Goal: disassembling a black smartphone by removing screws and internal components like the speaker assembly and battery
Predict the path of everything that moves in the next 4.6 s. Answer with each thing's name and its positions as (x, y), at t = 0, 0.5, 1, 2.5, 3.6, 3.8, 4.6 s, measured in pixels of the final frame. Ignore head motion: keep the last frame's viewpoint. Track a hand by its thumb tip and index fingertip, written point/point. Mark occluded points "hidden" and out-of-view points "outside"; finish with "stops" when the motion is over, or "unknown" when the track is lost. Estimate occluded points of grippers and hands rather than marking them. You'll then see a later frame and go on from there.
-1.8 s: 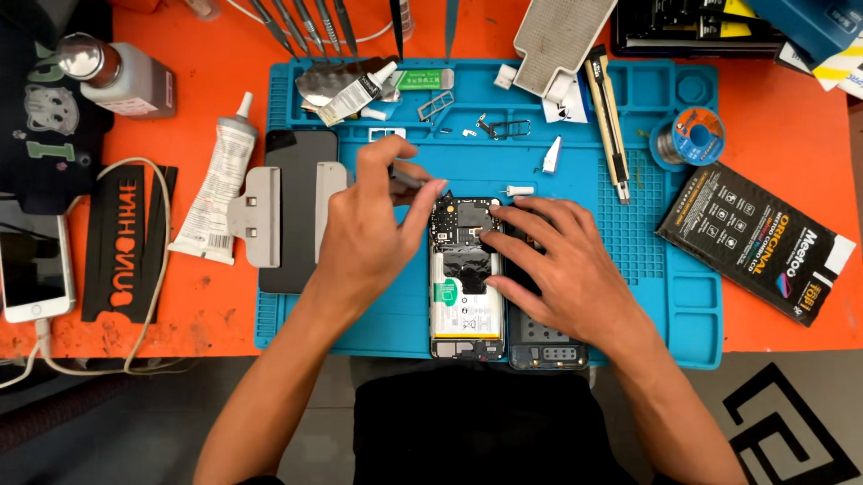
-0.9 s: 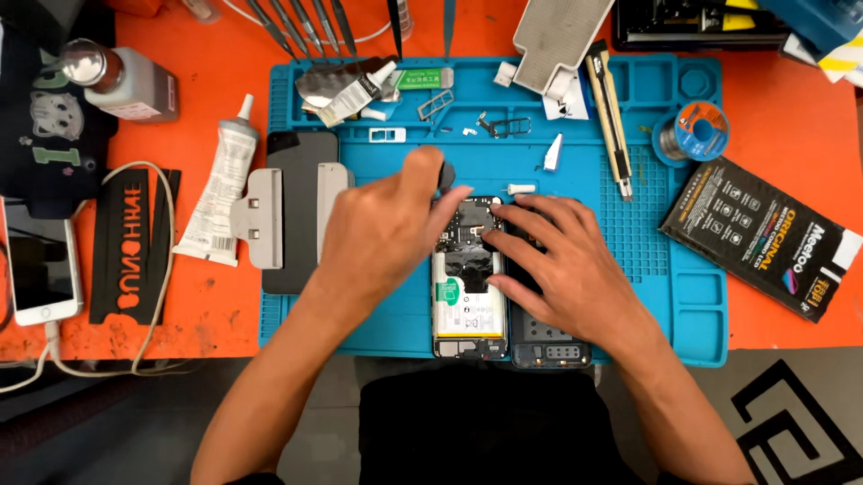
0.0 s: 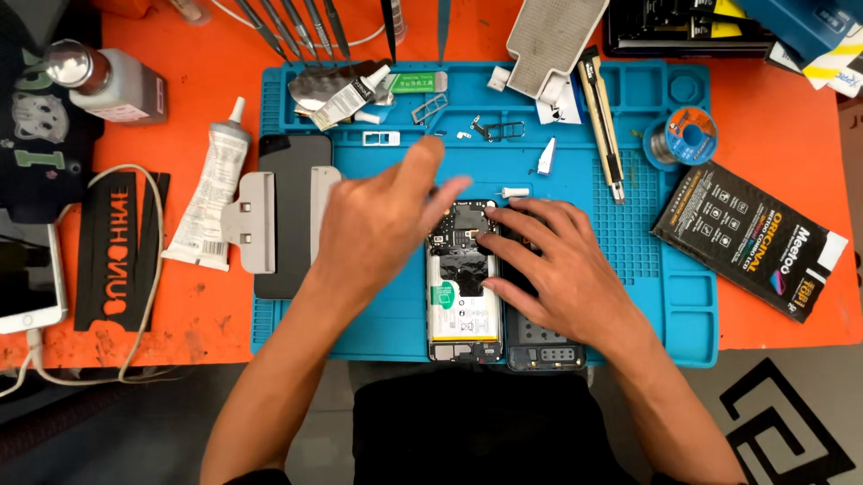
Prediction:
silver precision screwdriver: hidden hidden (428, 191) (455, 194) hidden hidden (436, 174)
left hand: (469, 183)/(438, 158) (456, 195)/(451, 165) (458, 194)/(431, 166) (461, 211)/(469, 175) (460, 182)/(446, 169) (472, 178)/(438, 164) (448, 192)/(450, 158)

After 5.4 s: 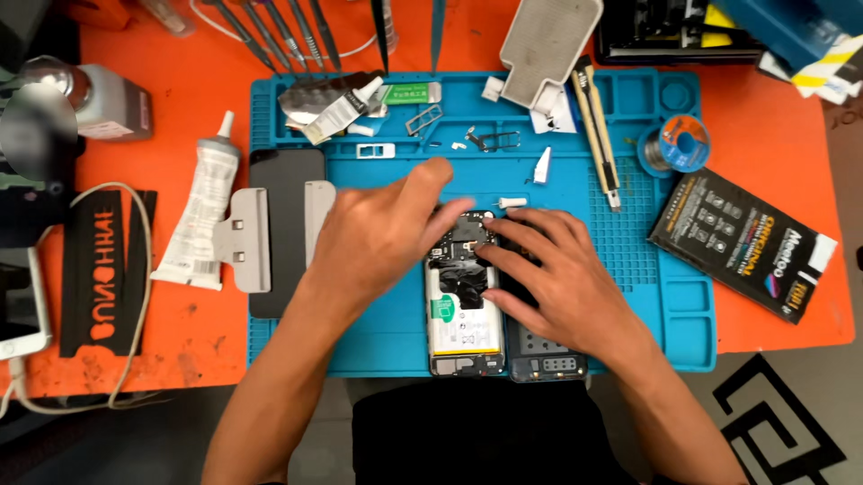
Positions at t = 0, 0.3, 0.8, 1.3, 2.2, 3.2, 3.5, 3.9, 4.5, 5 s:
silver precision screwdriver: (441, 199) (443, 202) (453, 207) (471, 210) (428, 188) hidden hidden hidden (434, 206) (430, 179)
left hand: (468, 202)/(445, 180) (462, 204)/(456, 167) (483, 206)/(438, 165) (495, 224)/(462, 176) (447, 194)/(425, 151) (492, 193)/(471, 180) (496, 192)/(468, 173) (474, 203)/(478, 184) (472, 197)/(445, 170) (450, 174)/(406, 133)
right hand: (484, 291)/(479, 251) (482, 293)/(477, 251) (507, 266)/(513, 237) (533, 248)/(530, 246) (492, 282)/(490, 267) (488, 288)/(484, 268) (486, 288)/(484, 267) (488, 289)/(486, 269) (490, 282)/(488, 262) (509, 262)/(509, 246)

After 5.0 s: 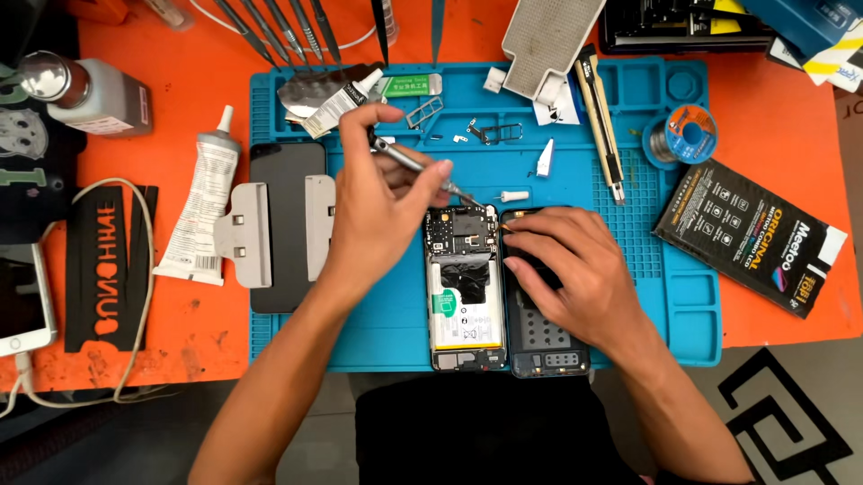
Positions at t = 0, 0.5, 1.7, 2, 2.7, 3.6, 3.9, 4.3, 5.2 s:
silver precision screwdriver: (426, 172) (434, 181) (448, 189) (443, 186) hidden hidden hidden hidden (443, 172)
left hand: (446, 168)/(402, 126) (441, 181)/(409, 123) (458, 183)/(447, 139) (457, 183)/(440, 139) (472, 216)/(498, 203) (480, 202)/(509, 158) (481, 205)/(511, 162) (476, 203)/(507, 157) (473, 176)/(445, 135)
right hand: (507, 256)/(507, 240) (508, 255)/(503, 244) (493, 273)/(491, 266) (495, 272)/(494, 268) (501, 247)/(499, 241) (492, 254)/(490, 241) (491, 255)/(492, 246) (502, 251)/(504, 244) (498, 270)/(513, 213)

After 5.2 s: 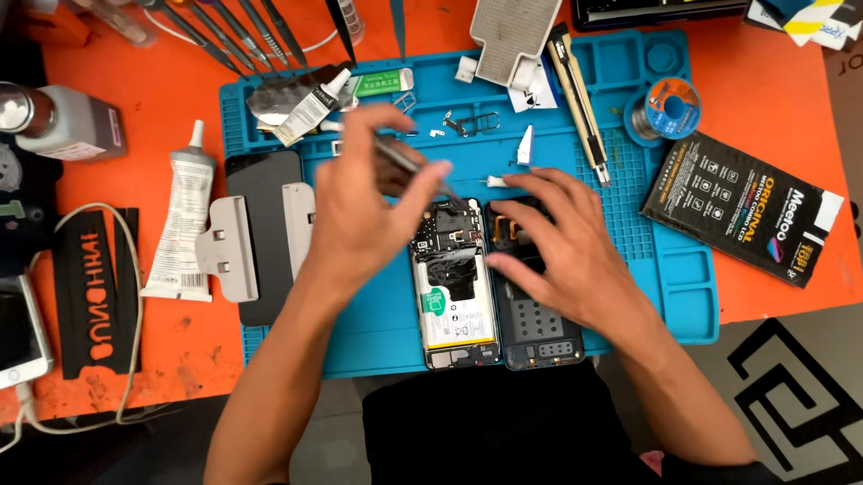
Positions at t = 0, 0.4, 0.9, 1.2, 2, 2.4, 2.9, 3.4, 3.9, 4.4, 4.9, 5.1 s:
silver precision screwdriver: (415, 170) (414, 171) (421, 179) (418, 175) (408, 165) (441, 188) (460, 198) (429, 181) (431, 184) (435, 186) (451, 185) (459, 185)
left hand: (447, 171)/(413, 131) (437, 168)/(403, 131) (447, 182)/(428, 142) (442, 212)/(486, 182) (435, 154)/(397, 128) (464, 178)/(426, 145) (497, 196)/(450, 162) (462, 175)/(429, 145) (468, 184)/(436, 151) (468, 185)/(440, 153) (477, 241)/(513, 230) (466, 186)/(469, 204)
right hand: (484, 264)/(494, 204) (498, 237)/(500, 217) (495, 243)/(497, 220) (492, 244)/(493, 221) (492, 242)/(494, 216) (500, 235)/(504, 229) (492, 245)/(518, 246) (482, 260)/(485, 239) (480, 272)/(476, 246) (479, 272)/(476, 246) (482, 270)/(484, 251) (479, 269)/(474, 242)

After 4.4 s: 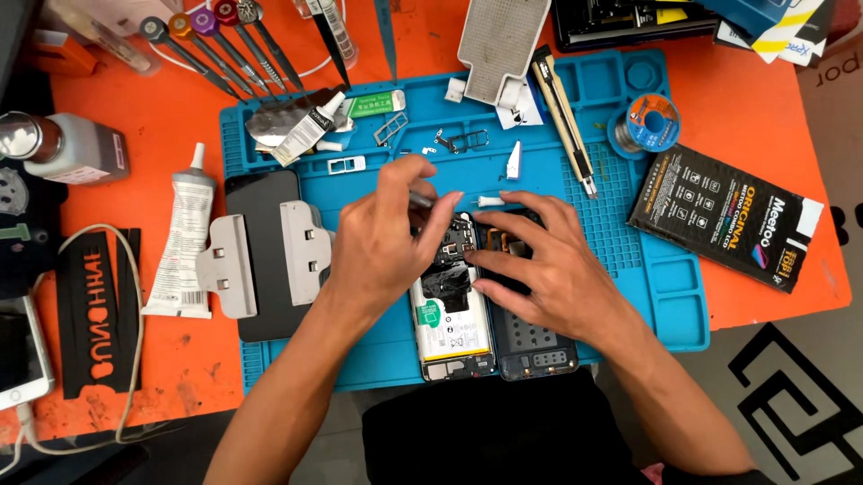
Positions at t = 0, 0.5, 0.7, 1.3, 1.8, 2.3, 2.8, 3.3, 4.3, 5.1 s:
silver precision screwdriver: (426, 202) (441, 202) (448, 201) hidden hidden hidden (419, 199) (426, 195) (424, 189) (429, 199)
left hand: (458, 201)/(429, 171) (468, 255)/(501, 243) (456, 202)/(458, 219) (486, 216)/(457, 209) (460, 229)/(475, 189) (460, 223)/(480, 199) (452, 201)/(406, 171) (448, 197)/(416, 147) (438, 187)/(412, 149) (451, 202)/(432, 163)
right hand: (471, 284)/(468, 259) (475, 282)/(476, 264) (471, 282)/(466, 255) (471, 282)/(467, 259) (474, 277)/(468, 257) (484, 263)/(481, 253) (491, 250)/(493, 229) (497, 243)/(495, 230) (489, 253)/(487, 233) (490, 256)/(490, 230)

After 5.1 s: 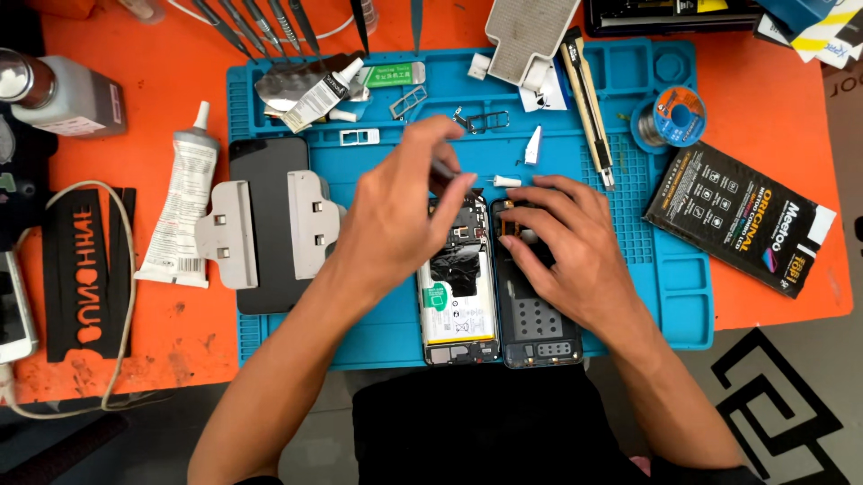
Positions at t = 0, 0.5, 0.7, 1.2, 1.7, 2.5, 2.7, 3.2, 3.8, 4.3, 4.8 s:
silver precision screwdriver: (449, 174) (442, 172) (444, 172) (460, 164) (479, 155) (468, 177) (465, 182) (454, 165) (420, 144) (413, 134) (402, 124)
left hand: (471, 179)/(457, 136) (469, 180)/(453, 133) (470, 180)/(454, 136) (485, 189)/(511, 182) (499, 158)/(489, 172) (483, 189)/(482, 143) (467, 198)/(488, 145) (470, 180)/(466, 115) (441, 150)/(404, 72) (431, 137)/(381, 64) (419, 124)/(370, 57)
right hand: (503, 239)/(505, 212) (503, 240)/(505, 216) (503, 242)/(505, 215) (503, 239)/(508, 219) (502, 237)/(505, 217) (497, 161)/(490, 156) (499, 170)/(487, 173) (492, 177)/(479, 176) (490, 178)/(477, 176) (486, 188)/(479, 183) (476, 173)/(469, 174)

